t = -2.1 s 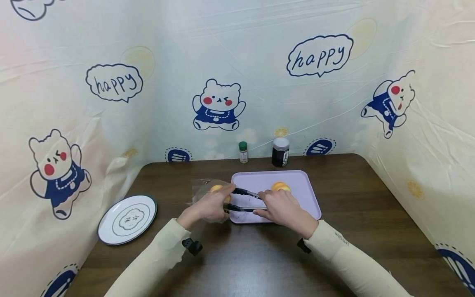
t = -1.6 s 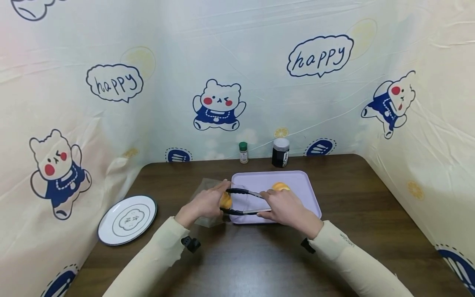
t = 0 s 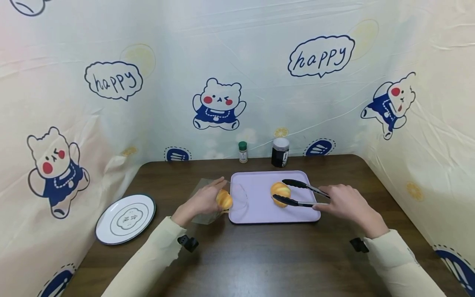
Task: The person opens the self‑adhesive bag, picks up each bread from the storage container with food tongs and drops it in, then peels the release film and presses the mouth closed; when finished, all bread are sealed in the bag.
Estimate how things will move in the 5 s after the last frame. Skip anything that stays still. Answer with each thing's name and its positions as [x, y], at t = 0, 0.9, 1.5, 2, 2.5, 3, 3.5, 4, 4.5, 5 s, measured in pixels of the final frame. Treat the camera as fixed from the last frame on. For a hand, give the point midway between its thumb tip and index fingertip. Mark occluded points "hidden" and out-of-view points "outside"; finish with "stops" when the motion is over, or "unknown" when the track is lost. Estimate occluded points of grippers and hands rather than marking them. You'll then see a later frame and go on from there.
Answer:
black and steel food tongs: [310, 197] [311, 201] [301, 195] [280, 197] [272, 200] [270, 200] [265, 200] [263, 197] [258, 200] [259, 199]
golden croissant bread: [280, 194] [280, 192] [263, 185] [239, 190] [234, 198] [236, 198] [234, 197] [234, 194] [231, 196] [230, 195]
right hand: [311, 200] [313, 205] [301, 199] [282, 200] [273, 202] [271, 201] [266, 202] [264, 202] stops

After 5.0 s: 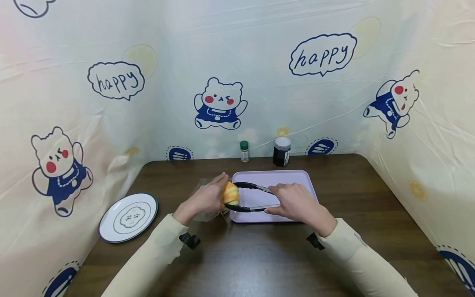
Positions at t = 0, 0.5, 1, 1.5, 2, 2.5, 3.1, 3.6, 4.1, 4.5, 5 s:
black and steel food tongs: [260, 199] [261, 204] [260, 207] [259, 202] [257, 203] [257, 202] [255, 200] [256, 202] [256, 200] [261, 200] [282, 189]
clear self-adhesive plastic bag: [212, 201] [211, 203] [211, 202] [213, 199] [211, 198] [209, 196] [209, 197] [202, 192] [206, 195] [210, 200] [210, 199]
right hand: [261, 202] [265, 208] [264, 212] [263, 208] [259, 208] [259, 207] [257, 206] [256, 206] [256, 204] [261, 203] [284, 192]

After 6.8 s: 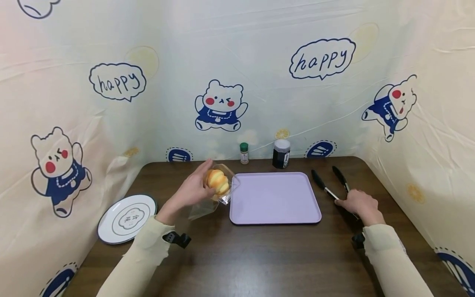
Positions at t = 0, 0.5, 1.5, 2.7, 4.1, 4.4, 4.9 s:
clear self-adhesive plastic bag: [214, 191] [222, 188] [238, 188] [252, 191] [248, 186] [247, 185] [245, 183]
golden croissant bread: hidden hidden [241, 192] [258, 194] hidden hidden hidden
golden croissant bread: [217, 181] [224, 179] [239, 178] [249, 178] [249, 180] [247, 181] [245, 182]
left hand: [207, 175] [214, 171] [229, 170] [229, 171] [225, 166] stops
right hand: [338, 206] [317, 183] [244, 204] [256, 176] [268, 170] [266, 173] [262, 174]

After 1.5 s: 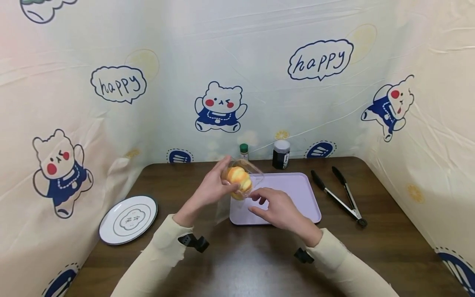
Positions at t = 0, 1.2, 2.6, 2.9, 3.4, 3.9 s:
clear self-adhesive plastic bag: [237, 188] [251, 191] [247, 186] [246, 186] [244, 183] [246, 182]
golden croissant bread: [240, 192] [257, 194] hidden hidden hidden hidden
golden croissant bread: [238, 178] [248, 179] [248, 180] [246, 182] [244, 182] [243, 177]
left hand: [228, 170] [229, 172] [224, 167] [225, 166] [225, 167] [216, 164]
right hand: [243, 204] [255, 177] [267, 170] [265, 173] [261, 175] [273, 165]

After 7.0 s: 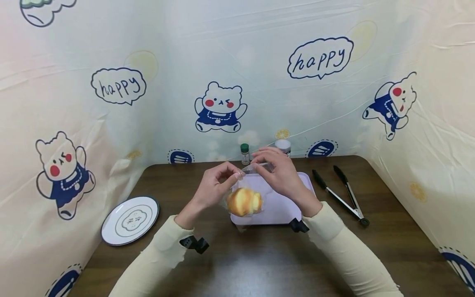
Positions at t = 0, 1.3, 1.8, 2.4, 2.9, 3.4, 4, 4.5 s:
clear self-adhesive plastic bag: [246, 193] [247, 195] [245, 194] [242, 197] [242, 197] [241, 200] [241, 202] [245, 198]
left hand: [233, 177] [236, 170] [236, 169] [235, 166] [237, 168] [239, 172] stops

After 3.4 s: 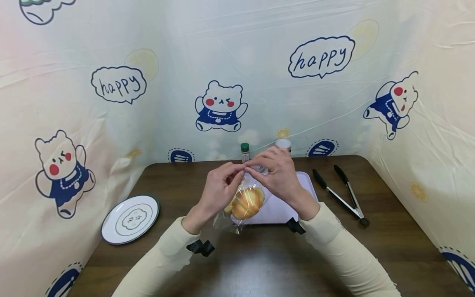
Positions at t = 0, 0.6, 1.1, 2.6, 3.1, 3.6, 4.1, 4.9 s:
clear self-adhesive plastic bag: [242, 200] [242, 201] [246, 198] [239, 188] [236, 185] [233, 184] [218, 188] [215, 188]
golden croissant bread: [248, 202] [247, 204] [248, 204] [238, 197] [232, 194] [233, 189] [216, 191] [217, 189]
thin release film strip: hidden hidden hidden [270, 156] [290, 151] [307, 149] [323, 153] [349, 189]
left hand: [239, 171] [240, 173] [240, 173] [223, 167] [214, 164] [207, 161] [205, 159] [204, 160]
right hand: [239, 169] [240, 170] [242, 167] [279, 145] [311, 137] [330, 136] [341, 135] [334, 168]

